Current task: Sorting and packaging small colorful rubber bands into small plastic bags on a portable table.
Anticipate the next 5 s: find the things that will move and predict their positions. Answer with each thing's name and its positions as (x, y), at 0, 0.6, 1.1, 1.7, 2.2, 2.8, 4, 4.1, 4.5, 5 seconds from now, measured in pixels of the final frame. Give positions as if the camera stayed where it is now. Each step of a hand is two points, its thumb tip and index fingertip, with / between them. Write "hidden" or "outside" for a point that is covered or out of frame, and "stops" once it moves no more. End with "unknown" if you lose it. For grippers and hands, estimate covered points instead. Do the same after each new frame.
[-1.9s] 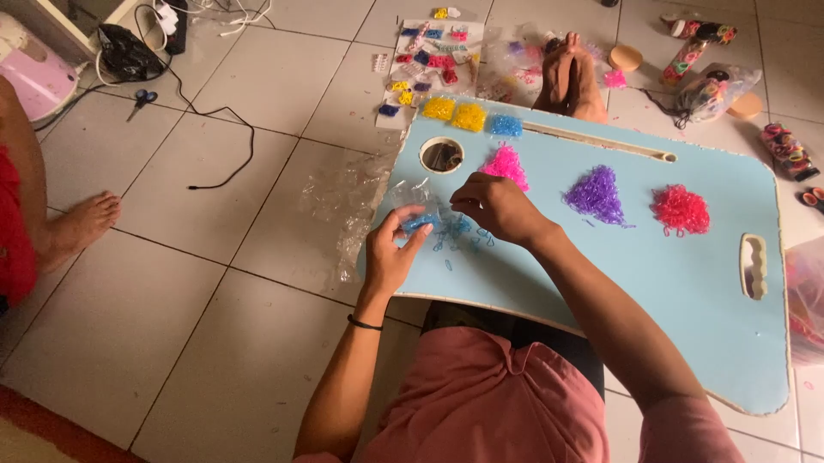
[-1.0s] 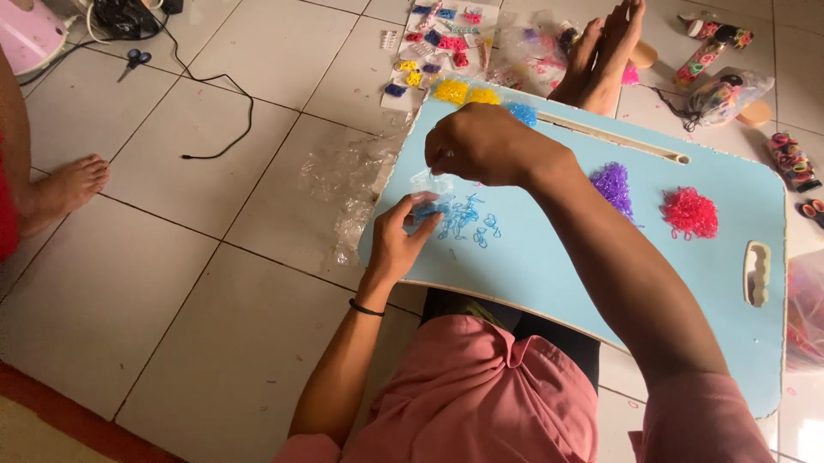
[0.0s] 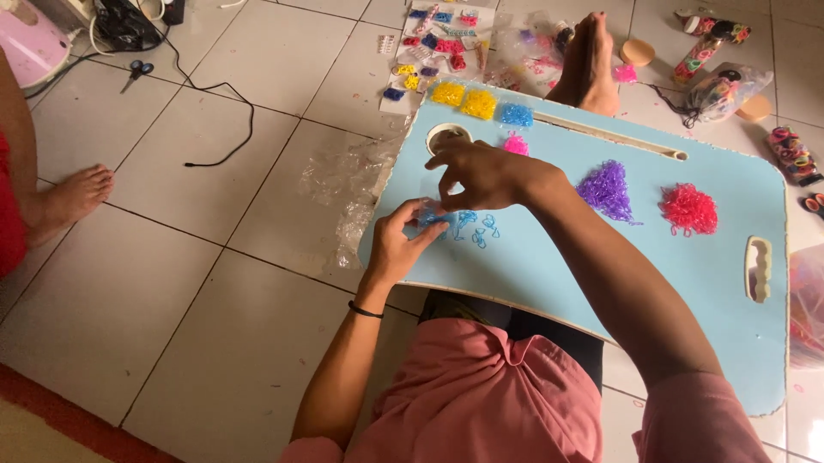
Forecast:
small clear bag of blue rubber bands: (433, 213) (431, 211) (430, 209) (434, 214) (431, 210) (428, 211) (431, 218) (428, 220) (421, 207) (403, 196)
left hand: (449, 225)/(439, 205) (444, 222)/(433, 206) (440, 221)/(430, 206) (443, 224)/(434, 209) (440, 220)/(431, 204) (437, 222)/(427, 205) (443, 231)/(435, 216) (446, 229)/(436, 217) (431, 219)/(420, 204) (411, 207)/(397, 194)
right hand: (444, 202)/(447, 205) (469, 195)/(466, 166) (464, 218)/(464, 219) (451, 170)/(448, 160) (480, 202)/(477, 191) (474, 213)/(474, 210) (432, 223)/(447, 224) (437, 228)/(429, 222) (468, 204)/(463, 184) (435, 245)/(438, 225)

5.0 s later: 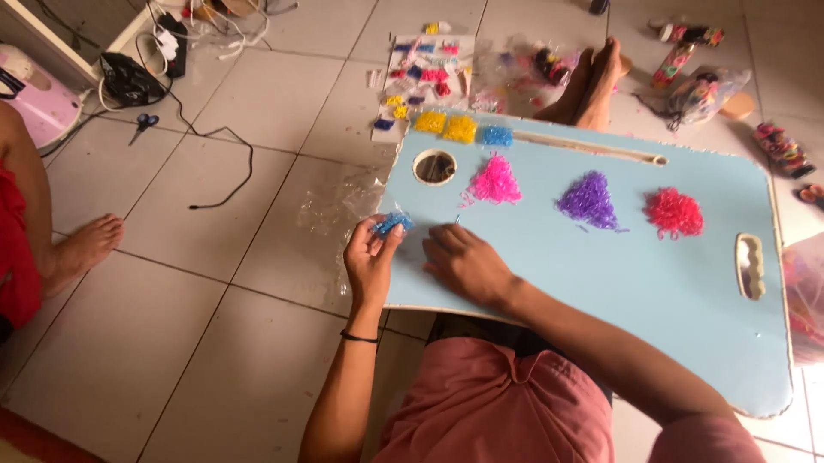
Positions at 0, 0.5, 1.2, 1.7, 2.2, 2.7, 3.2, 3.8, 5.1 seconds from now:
small clear bag of blue rubber bands: (391, 220) (390, 221) (386, 218) (371, 217) (389, 226) (386, 226) (394, 225) (419, 151) (436, 169)
left hand: (399, 230)/(386, 219) (403, 229)/(389, 217) (401, 224)/(385, 216) (388, 224)/(372, 218) (403, 233)/(389, 223) (399, 238)/(388, 226) (407, 233)/(394, 221) (429, 159)/(417, 148) (446, 173)/(441, 160)
right hand: (427, 264)/(428, 245) (432, 276)/(437, 236) (475, 259)/(469, 225) (445, 269)/(438, 248) (457, 261)/(452, 234) (500, 210)/(518, 155) (468, 273)/(468, 237) (473, 255)/(464, 245) (442, 143)/(452, 138)

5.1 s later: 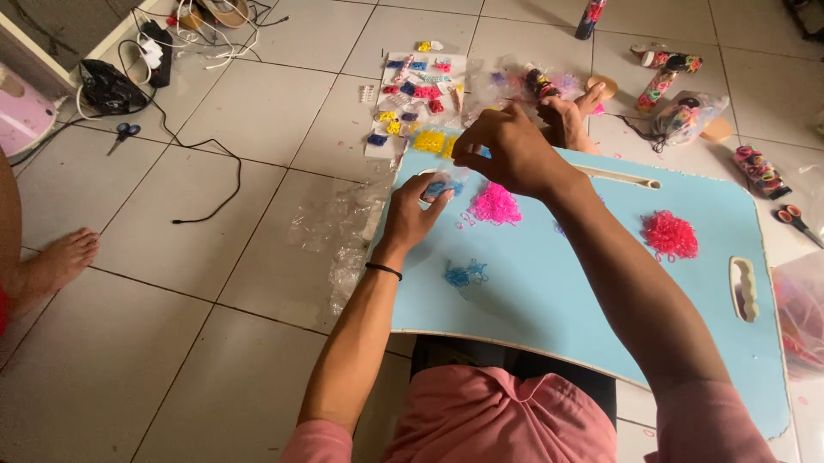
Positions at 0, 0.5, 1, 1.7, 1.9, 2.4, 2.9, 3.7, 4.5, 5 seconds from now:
left hand: (453, 191)/(448, 177) (446, 189)/(440, 177) (441, 190)/(432, 177) (441, 189)/(431, 176) (438, 191)/(431, 177) (441, 194)/(432, 180) (442, 194)/(434, 182) stops
right hand: (453, 161)/(464, 156) (471, 180)/(471, 168) (480, 279)/(477, 263) (571, 192)/(613, 134) (531, 218)/(548, 173) (481, 289)/(478, 254) (488, 273)/(485, 266) (496, 272)/(491, 266) (501, 267)/(496, 261) (507, 271)/(496, 261)

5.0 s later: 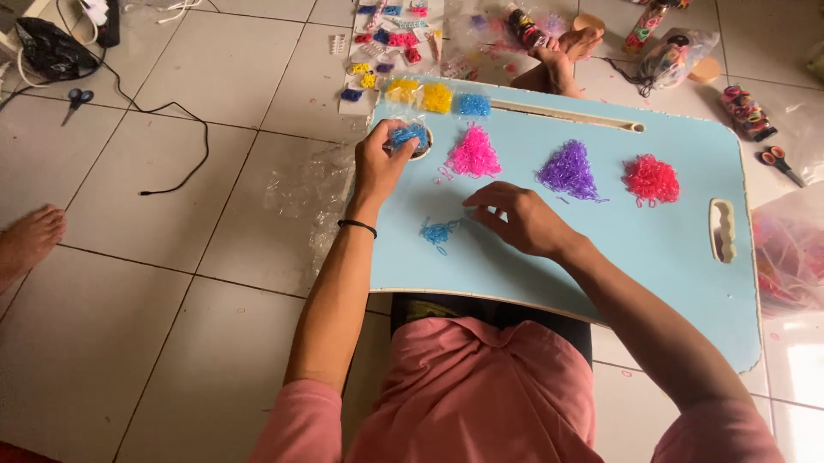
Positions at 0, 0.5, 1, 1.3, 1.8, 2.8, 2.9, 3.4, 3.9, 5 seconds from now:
small clear bag of blue rubber bands: (407, 132) (403, 131) (404, 131) (404, 133) (427, 151) (437, 160) (437, 160) (433, 154) (416, 136) (415, 138)
pile of loose blue rubber bands: (438, 233) (434, 233) (431, 234) (454, 233) (459, 224) (462, 225) (462, 225) (462, 225) (462, 225) (442, 227)
left hand: (417, 141)/(406, 129) (413, 140)/(402, 127) (413, 142)/(402, 129) (413, 142)/(403, 131) (432, 161)/(429, 145) (445, 171)/(443, 153) (444, 172)/(443, 154) (440, 165)/(434, 147) (425, 148)/(413, 131) (425, 151)/(413, 136)
right hand: (478, 215)/(467, 205) (421, 241)/(412, 218) (429, 246)/(424, 220) (459, 243)/(449, 237) (473, 211)/(471, 209) (455, 132)/(450, 130) (453, 131)/(448, 128) (459, 99)/(460, 94) (476, 199)/(470, 193) (442, 236)/(432, 214)

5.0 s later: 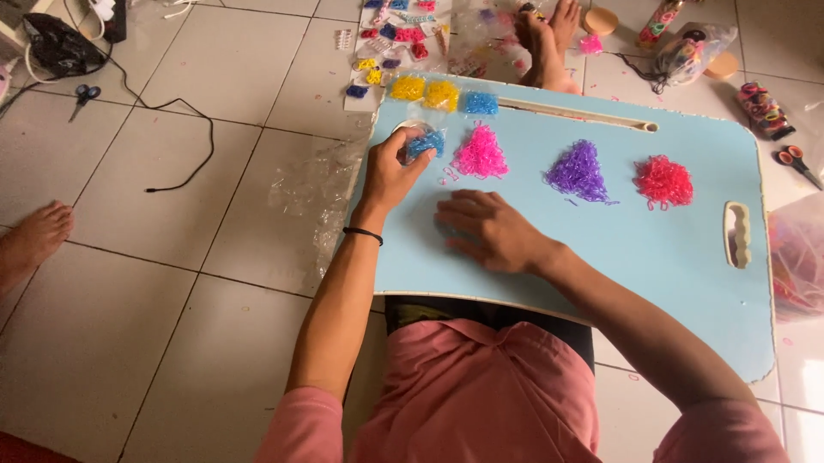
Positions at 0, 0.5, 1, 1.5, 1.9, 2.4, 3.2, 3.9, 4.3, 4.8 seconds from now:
small clear bag of blue rubber bands: (425, 140) (425, 141) (425, 144) (425, 146) (425, 140) (426, 142) (445, 157) (442, 158) (438, 158) (429, 143)
pile of loose blue rubber bands: (451, 231) (471, 242) (477, 238) (483, 234) stops
left hand: (435, 153)/(423, 137) (435, 153)/(423, 138) (434, 159)/(423, 141) (430, 162)/(423, 141) (435, 153)/(424, 135) (436, 154)/(425, 138) (446, 168)/(445, 151) (447, 170)/(444, 151) (452, 169)/(448, 156) (440, 150)/(429, 136)
right hand: (451, 241)/(441, 218) (473, 267)/(478, 218) (472, 243)/(466, 244) (586, 118)/(590, 60) (526, 160)/(515, 161) (478, 234)/(476, 223) (488, 142)/(488, 127) (455, 144)/(454, 141) (461, 139)/(454, 142) (498, 236)/(494, 209)

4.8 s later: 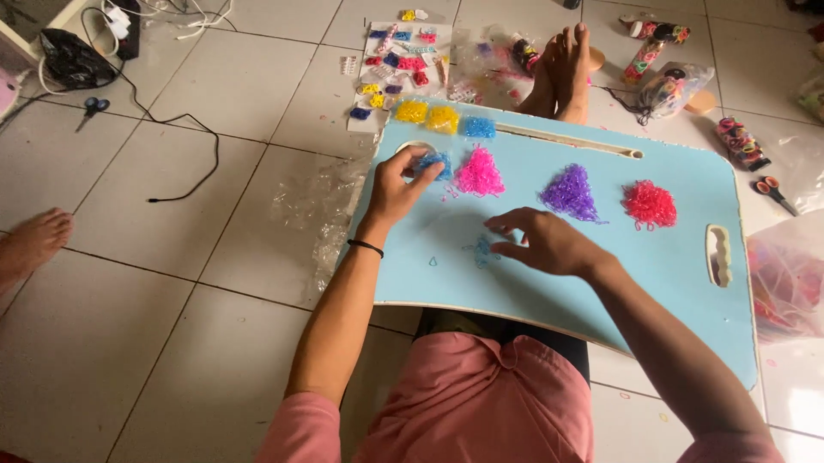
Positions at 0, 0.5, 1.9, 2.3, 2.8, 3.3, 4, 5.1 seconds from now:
right hand: (496, 252)/(492, 226) (575, 157)/(556, 144) (650, 153)/(647, 151) (736, 143)/(709, 102) (660, 141)/(608, 110) (492, 266)/(493, 241) (585, 177)/(583, 175) (567, 194)/(623, 132)

